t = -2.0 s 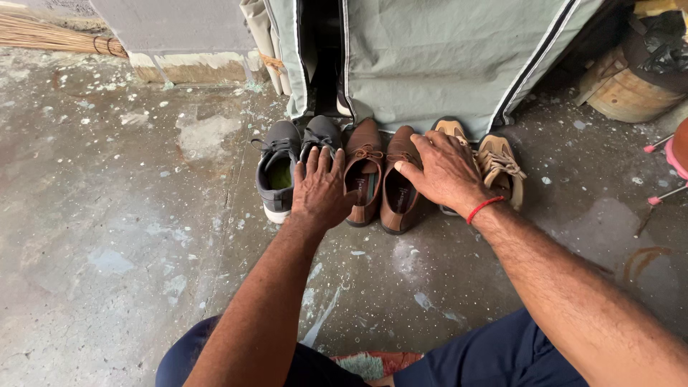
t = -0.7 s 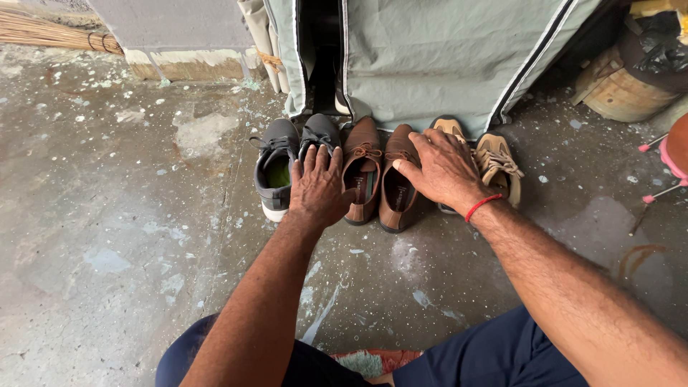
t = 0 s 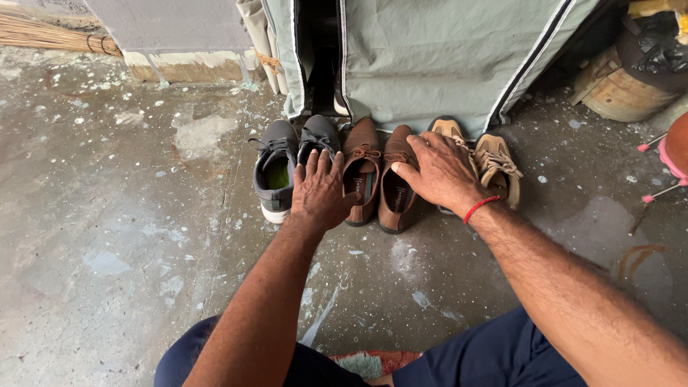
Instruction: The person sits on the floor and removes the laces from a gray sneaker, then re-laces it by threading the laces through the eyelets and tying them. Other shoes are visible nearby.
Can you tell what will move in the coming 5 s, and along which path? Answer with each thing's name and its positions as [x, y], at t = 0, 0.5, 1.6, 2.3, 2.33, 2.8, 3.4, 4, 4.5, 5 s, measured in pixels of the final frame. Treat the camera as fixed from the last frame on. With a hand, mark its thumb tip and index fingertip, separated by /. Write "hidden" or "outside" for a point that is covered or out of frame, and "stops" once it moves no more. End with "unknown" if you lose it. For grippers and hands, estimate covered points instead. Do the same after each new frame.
gray sneaker with white sole: [276, 170] [276, 170] [268, 169] [260, 206] [259, 206] [258, 210] [257, 206] [256, 208] [252, 208] [241, 214]
gray sneaker with white sole: [318, 156] [318, 156] [312, 167] [303, 221] [303, 221] [301, 227] [298, 226] [298, 226] [299, 226] [306, 180]
dark gray shoelace: [274, 145] [274, 145] [265, 149] [262, 193] [261, 193] [263, 192] [262, 189] [261, 190] [256, 191] [246, 199]
left hand: [358, 198]/[337, 152] [350, 202]/[330, 160] [319, 203]/[304, 195] [288, 242]/[270, 231] [286, 241]/[270, 229] [270, 233]/[266, 221] [278, 195]/[268, 209] [277, 208]/[266, 214] [268, 214]/[257, 215] [257, 225]/[254, 227]
right hand: [397, 170]/[415, 138] [389, 178]/[404, 148] [344, 202]/[351, 174] [317, 253]/[303, 240] [316, 255]/[304, 243] [309, 260]/[299, 255] [302, 256]/[299, 254] [291, 262]/[291, 255] [278, 274]/[280, 263] [297, 212]/[298, 208]

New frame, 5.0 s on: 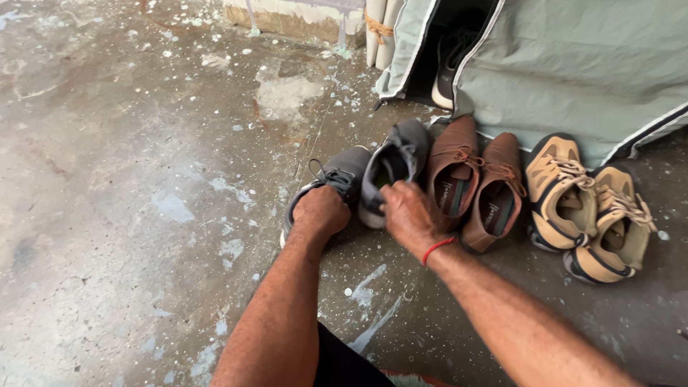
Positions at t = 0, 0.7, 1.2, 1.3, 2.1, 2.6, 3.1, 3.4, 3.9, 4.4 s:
gray sneaker with white sole: [327, 193] [335, 195] [337, 198] [339, 201] [343, 219] [337, 223] [317, 242] [363, 262] [399, 269] [402, 270]
gray sneaker with white sole: [393, 170] [401, 158] [405, 158] [406, 165] stops
dark gray shoelace: [335, 178] [338, 183] [341, 186] [341, 188] [343, 205] [340, 212] [335, 230] [377, 253] [414, 264] [417, 262]
left hand: [338, 208]/[332, 208] [347, 211]/[334, 210] [352, 216]/[337, 214] [352, 218]/[339, 216] [370, 242]/[362, 230] [358, 245]/[339, 237] [324, 254]/[325, 249] [351, 271]/[350, 267] [393, 287]/[398, 284] [398, 258]/[395, 264]
right hand: [382, 204]/[384, 200] [397, 199]/[401, 190] [400, 222]/[403, 188] [401, 228]/[405, 194] [405, 262]/[407, 226] [403, 267]/[404, 236] [390, 271]/[390, 241] [403, 265]/[391, 244] [439, 277]/[432, 256] [433, 274]/[434, 267]

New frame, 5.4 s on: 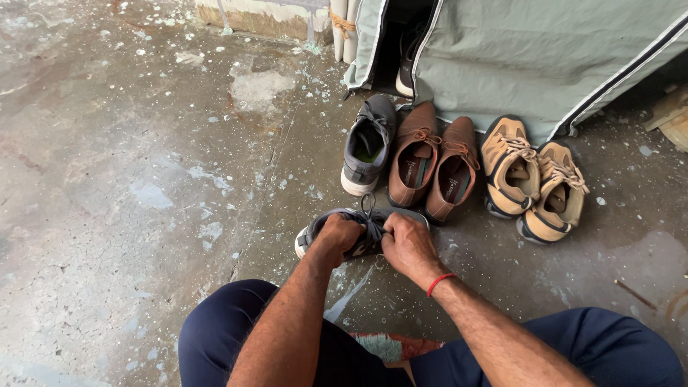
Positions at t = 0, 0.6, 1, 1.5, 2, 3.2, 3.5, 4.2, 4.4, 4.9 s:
dark gray shoelace: [372, 224] [373, 225] [368, 226] [365, 223] [363, 218] [373, 204] [373, 227] [363, 223] [372, 231] [366, 238]
left hand: [364, 227]/[357, 231] [362, 227]/[352, 230] [363, 227]/[354, 230] [360, 229]/[358, 232] [354, 233]/[355, 232] [351, 230]/[351, 231] [362, 227]/[351, 230] [345, 197]/[342, 218] [339, 193]/[341, 215] [327, 172]/[336, 223]
right hand: [388, 235]/[389, 232] [394, 233]/[391, 229] [366, 210]/[371, 212] [362, 220]/[368, 219] [369, 216]/[362, 214] [406, 130]/[403, 130] [379, 196]/[377, 195] [362, 222]/[369, 234] [396, 187]/[396, 199] [407, 223]/[426, 238]

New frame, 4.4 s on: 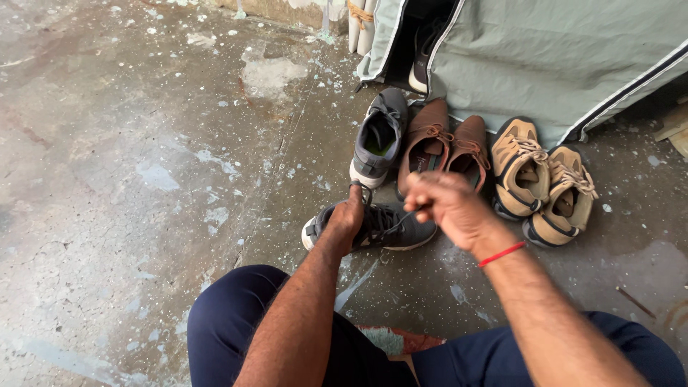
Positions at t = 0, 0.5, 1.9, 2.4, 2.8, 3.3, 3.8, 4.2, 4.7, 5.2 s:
left hand: [355, 184]/[354, 206] [346, 161]/[351, 213] [368, 221]/[372, 226] [361, 222]/[364, 224] [360, 222]/[362, 224] [371, 218]/[368, 223] [369, 221]/[367, 224] [364, 216]/[369, 223] [357, 216]/[360, 222] [355, 214]/[359, 220]
right hand: [417, 180]/[417, 191] [424, 216]/[442, 233] [388, 231]/[388, 236] [398, 222]/[395, 227] [396, 219]/[393, 226] [384, 229]/[386, 236] [392, 223]/[391, 229] [387, 221]/[389, 228] [396, 223]/[396, 228] [405, 215]/[405, 222]

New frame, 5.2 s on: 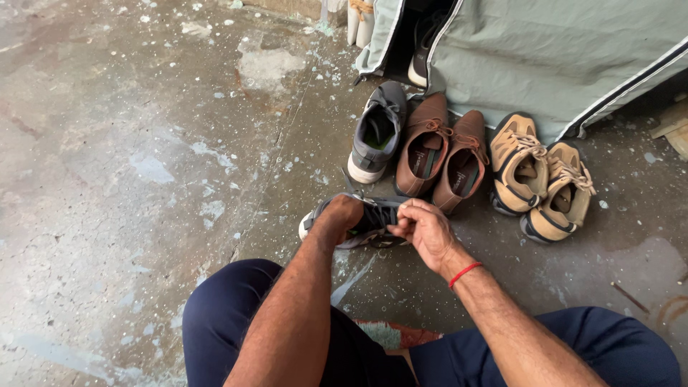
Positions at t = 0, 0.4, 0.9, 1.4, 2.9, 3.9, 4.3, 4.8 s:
left hand: [354, 208]/[357, 214] [354, 205]/[355, 211] [355, 205]/[357, 212] [355, 204]/[357, 213] [358, 207]/[360, 217] [362, 198]/[366, 196] [355, 190]/[360, 190] [363, 197]/[362, 182]
right hand: [404, 209]/[404, 216] [414, 204]/[413, 211] [420, 199]/[418, 206] [416, 213]/[419, 207] [385, 249]/[389, 245] [383, 244]/[388, 240] [412, 269]/[414, 265] [399, 232]/[401, 226]

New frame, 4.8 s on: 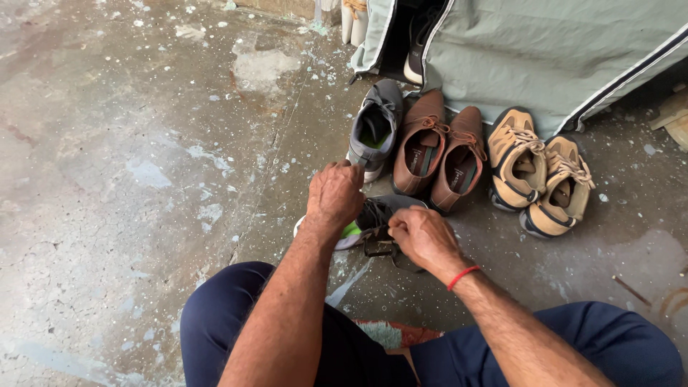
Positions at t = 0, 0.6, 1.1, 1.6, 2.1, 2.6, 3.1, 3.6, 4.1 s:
dark gray shoelace: [377, 224] [377, 211] [364, 196] [371, 206] [372, 207] [375, 212] [371, 206] [377, 213] [369, 206]
left hand: [357, 197]/[355, 182] [363, 202]/[366, 190] [334, 148]/[333, 144] [351, 167]/[350, 162] [360, 196]/[364, 194] [356, 194]/[363, 189] [359, 197]/[360, 192] [350, 192]/[357, 187] [353, 194]/[359, 190]
right hand: [393, 231]/[395, 225] [391, 196]/[392, 199] [420, 115]/[416, 110] [373, 211]/[376, 209] [373, 211]/[380, 207] [386, 229]/[391, 225] [373, 208]/[378, 205] [393, 238]/[401, 238] [372, 208]/[381, 198]

